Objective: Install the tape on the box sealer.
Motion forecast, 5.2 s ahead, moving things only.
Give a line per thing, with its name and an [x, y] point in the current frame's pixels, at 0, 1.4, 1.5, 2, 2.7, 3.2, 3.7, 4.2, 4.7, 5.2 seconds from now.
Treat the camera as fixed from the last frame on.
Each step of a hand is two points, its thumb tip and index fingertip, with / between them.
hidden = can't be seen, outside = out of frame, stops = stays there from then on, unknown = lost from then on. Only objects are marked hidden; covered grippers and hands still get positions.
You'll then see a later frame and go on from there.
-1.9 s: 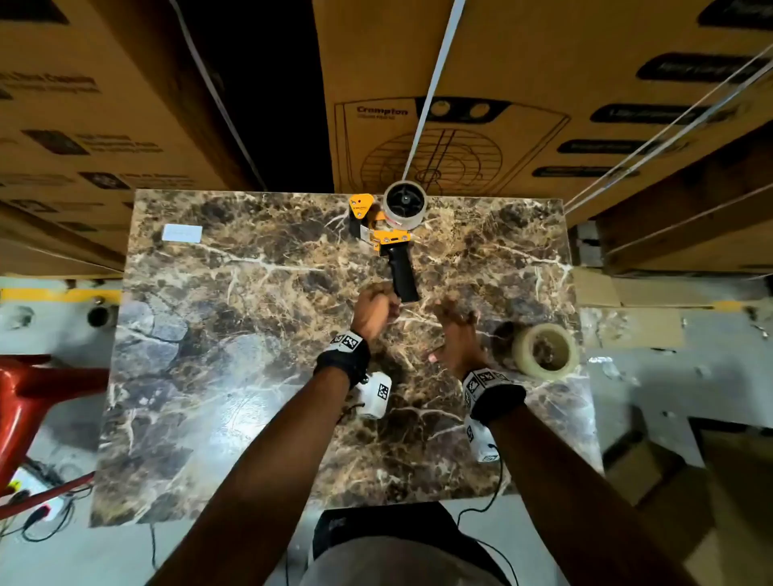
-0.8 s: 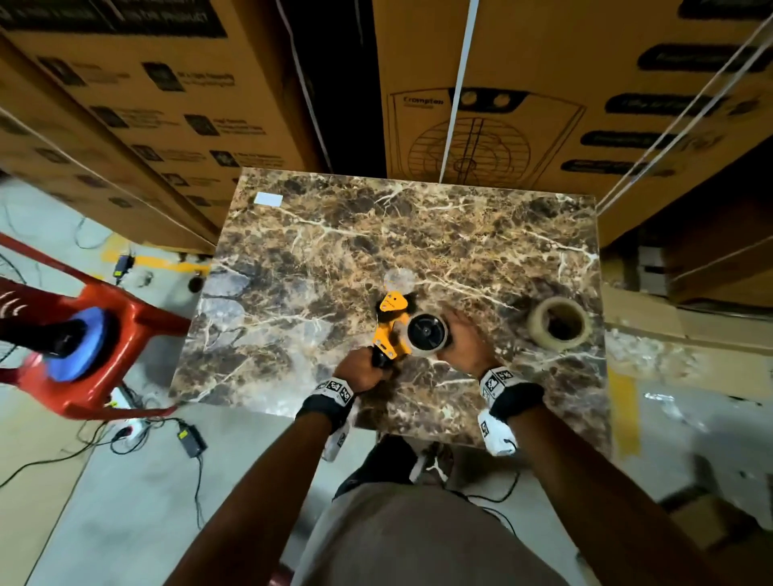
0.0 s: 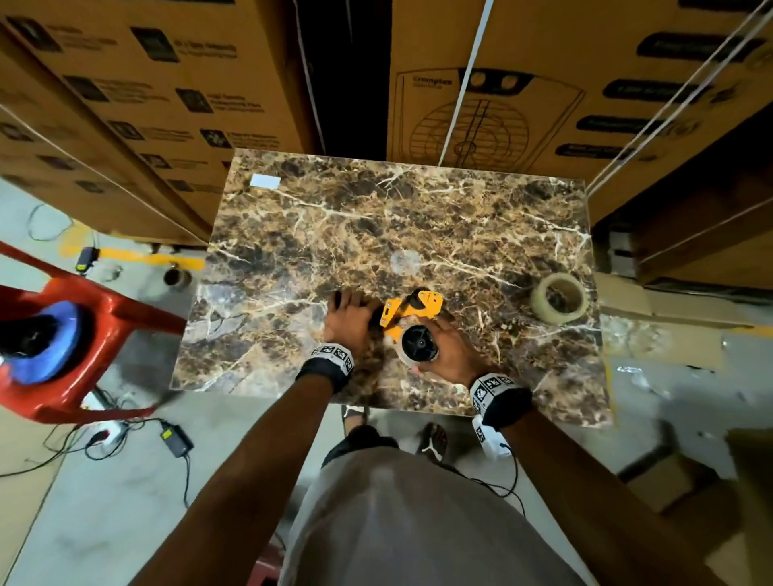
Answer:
yellow and black tape dispenser: [396, 315] [397, 299] [397, 299] [398, 300] [397, 298] [401, 299] stops
empty tape core with red stripe: [417, 343] [413, 333] [413, 333] [414, 335] [417, 332] [422, 330] [420, 333] [420, 330] [426, 328] [429, 333]
left hand: [373, 329]/[373, 305] [406, 327]/[396, 329] [403, 329]/[395, 329] [405, 333]/[395, 335] [405, 331]/[397, 330] [413, 330]/[405, 333] [411, 334]/[402, 337] [408, 330]/[402, 332] [424, 325]/[407, 330] [419, 332]/[408, 318]
right hand: [414, 364]/[425, 314] [424, 329]/[431, 322] [426, 330]/[430, 330] [427, 333]/[438, 319] [431, 328]/[437, 330] [445, 326]/[439, 317] [428, 330]/[440, 332] [428, 328]/[439, 334] [438, 329]/[438, 332] [437, 337]/[445, 337]

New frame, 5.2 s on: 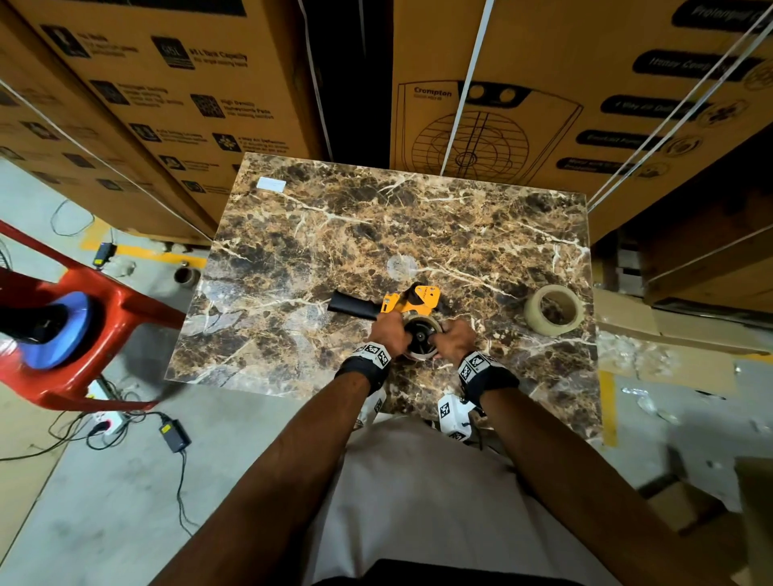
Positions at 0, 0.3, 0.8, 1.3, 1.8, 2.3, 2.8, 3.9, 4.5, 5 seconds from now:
yellow and black tape dispenser: [396, 306] [394, 305] [403, 303] [400, 315] [407, 303] [402, 311] [408, 288] [426, 282] [419, 268] [390, 283]
empty tape core with red stripe: [420, 337] [417, 336] [421, 325] [424, 315] [424, 313] [428, 312] [417, 252] [421, 232] [428, 225] [427, 280]
left hand: [410, 336]/[400, 322] [404, 338]/[395, 327] [406, 300]/[400, 305] [396, 342]/[390, 282] [405, 340]/[416, 282] [411, 336]/[370, 290] [391, 278]/[396, 301] [423, 206]/[417, 207] [411, 274]/[420, 299] [371, 311]/[365, 310]
right hand: [428, 342]/[437, 342] [428, 341]/[435, 339] [431, 319]/[436, 319] [425, 343]/[421, 294] [420, 337]/[423, 291] [415, 336]/[442, 293] [414, 278]/[429, 249] [457, 199]/[445, 203] [470, 206]/[471, 205] [427, 278]/[436, 266]

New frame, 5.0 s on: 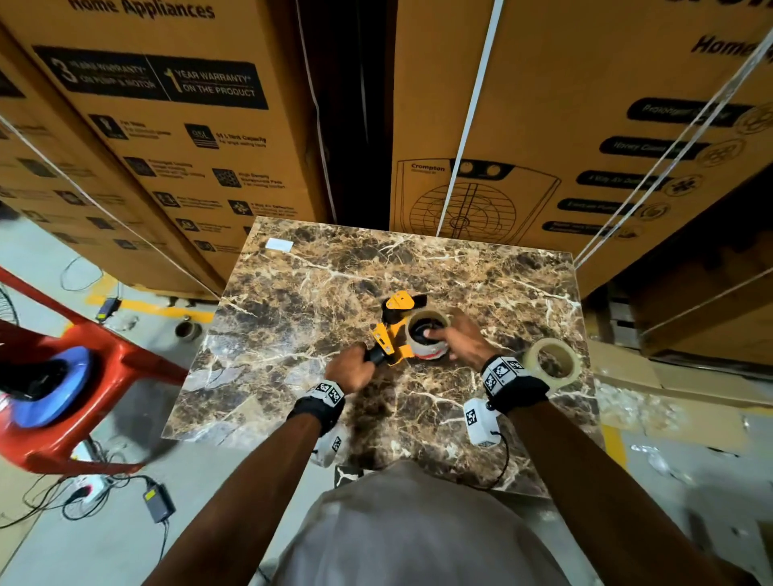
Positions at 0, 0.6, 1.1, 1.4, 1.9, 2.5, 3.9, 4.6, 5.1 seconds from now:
yellow and black tape dispenser: [391, 337] [399, 359] [411, 356] [414, 355] [413, 355] [414, 356] stops
empty tape core with red stripe: [426, 335] [416, 371] [425, 375] stops
left hand: [373, 365]/[367, 364] [384, 398]/[391, 328] [400, 391]/[427, 332] [405, 392]/[429, 331] [407, 390]/[425, 334] [413, 389]/[428, 334] [406, 388]/[425, 336] [406, 392]/[424, 334] [411, 394]/[427, 331]
right hand: [427, 333]/[435, 321] [393, 394]/[420, 356] [421, 402]/[423, 351] [421, 401]/[426, 350] [417, 402]/[425, 358] [419, 399]/[430, 359] [421, 401]/[438, 374] [415, 400]/[434, 365] [420, 403]/[427, 349]

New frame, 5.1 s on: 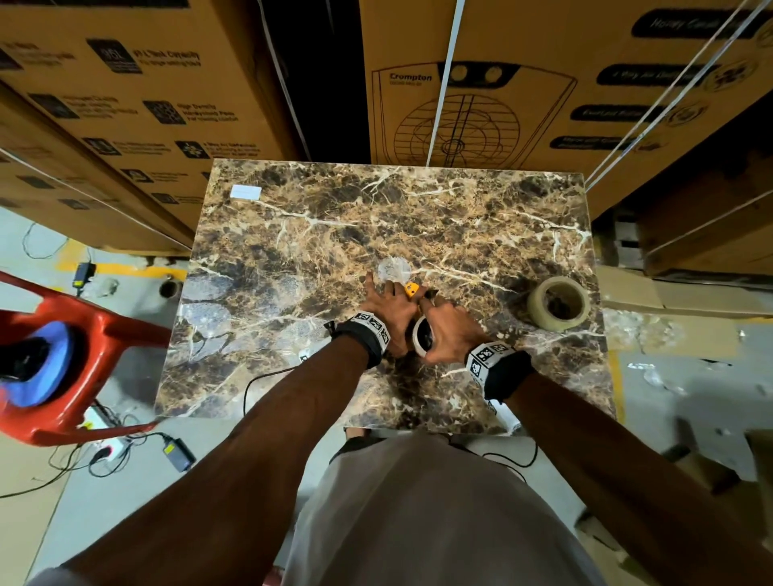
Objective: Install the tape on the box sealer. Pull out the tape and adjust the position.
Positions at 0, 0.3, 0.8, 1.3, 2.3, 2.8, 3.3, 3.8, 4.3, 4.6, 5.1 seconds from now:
empty tape core with red stripe: [424, 336] [424, 332] [424, 301] [427, 291] [485, 331] [597, 405] [601, 406] stops
full roll of clear tape: [558, 303] [558, 303] [558, 303] [558, 303] [558, 303] [558, 303] [559, 302] [526, 310] [485, 355] [474, 334] [416, 309]
left hand: [409, 352]/[422, 282] [406, 355]/[422, 284] [405, 341]/[410, 266] [413, 335]/[405, 262] [455, 326]/[453, 295] [514, 380]/[521, 368] [550, 345]/[560, 302] [524, 340]/[528, 308] [503, 391]/[496, 327] [495, 326]/[483, 312] [385, 282]/[413, 287]
right hand: [418, 362]/[423, 302] [416, 359]/[433, 298] [417, 323]/[423, 274] [418, 316]/[422, 276] [472, 353]/[500, 298] [568, 406]/[615, 390] [564, 397]/[600, 365] [538, 386]/[548, 381] [542, 376]/[545, 375] [526, 375]/[533, 362] [450, 315]/[433, 301]

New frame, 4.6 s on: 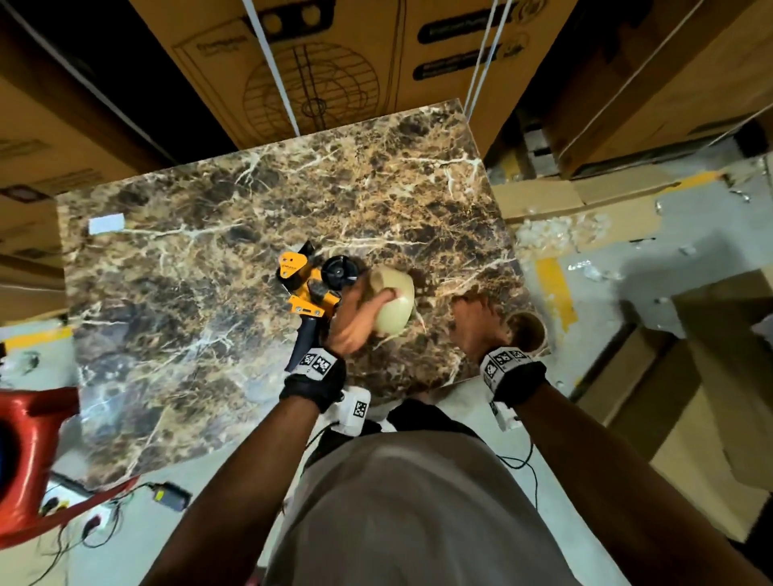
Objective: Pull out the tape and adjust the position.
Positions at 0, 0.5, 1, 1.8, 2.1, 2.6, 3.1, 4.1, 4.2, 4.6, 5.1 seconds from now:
full roll of clear tape: [389, 301] [320, 297] [319, 291] [336, 268] [331, 271] [328, 267] [331, 271] [342, 268] [342, 271] [347, 271] [350, 267]
left hand: [397, 291]/[387, 278] [266, 284]/[304, 277] [262, 278]/[286, 281] [292, 261]/[292, 238] [302, 268]/[299, 281] [308, 280]/[305, 270] [310, 270]/[306, 273] [325, 277]/[317, 291] [323, 280]/[319, 290] [329, 280]/[327, 288] [336, 275]/[331, 285]
right hand: [451, 323]/[457, 308] [350, 294]/[325, 286] [334, 290]/[334, 292] [352, 274]/[337, 300] [343, 249]/[337, 231] [347, 268]/[339, 243] [335, 267]/[327, 241] [350, 266]/[356, 261] [353, 266]/[366, 271] [357, 263]/[377, 273] [363, 260]/[372, 256]

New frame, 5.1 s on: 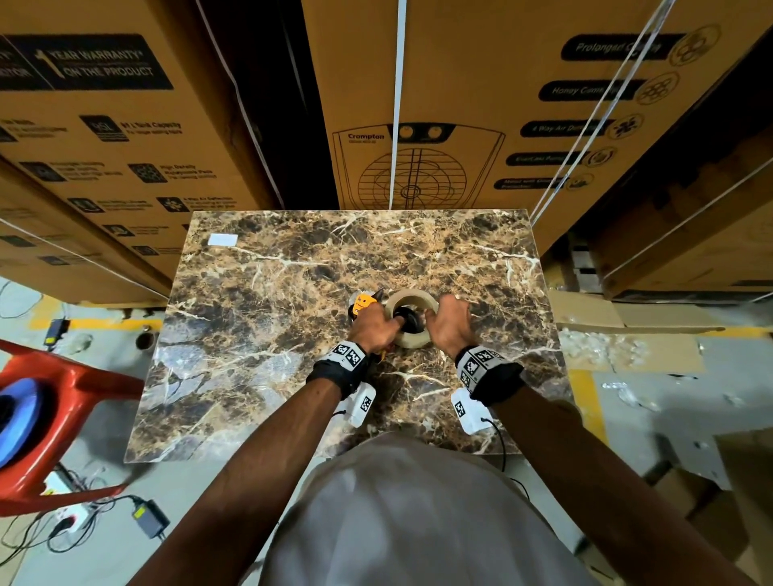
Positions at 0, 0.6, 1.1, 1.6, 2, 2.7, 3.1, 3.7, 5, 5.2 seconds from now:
yellow and black tape dispenser: [379, 333] [380, 329] [371, 334] [355, 331] [353, 333] [343, 333] stops
full roll of clear tape: [411, 318] [416, 316] [423, 310] [427, 318] [405, 324] [391, 334] [376, 338] stops
left hand: [402, 319]/[394, 328] [403, 312]/[394, 325] [365, 375]/[363, 363] [339, 353]/[322, 327] [344, 355]/[330, 331] [311, 355]/[307, 338] [354, 338]/[357, 334] [362, 338]/[362, 340] [357, 343]/[356, 341] [358, 341]/[355, 339]
right hand: [428, 312]/[435, 311] [435, 313]/[439, 319] [435, 318]/[434, 324] [439, 323]/[433, 332] [419, 332]/[420, 333] [404, 341]/[409, 346] [391, 333]/[396, 347] [396, 328]/[398, 334] [391, 338]/[396, 343] [390, 339]/[392, 342]

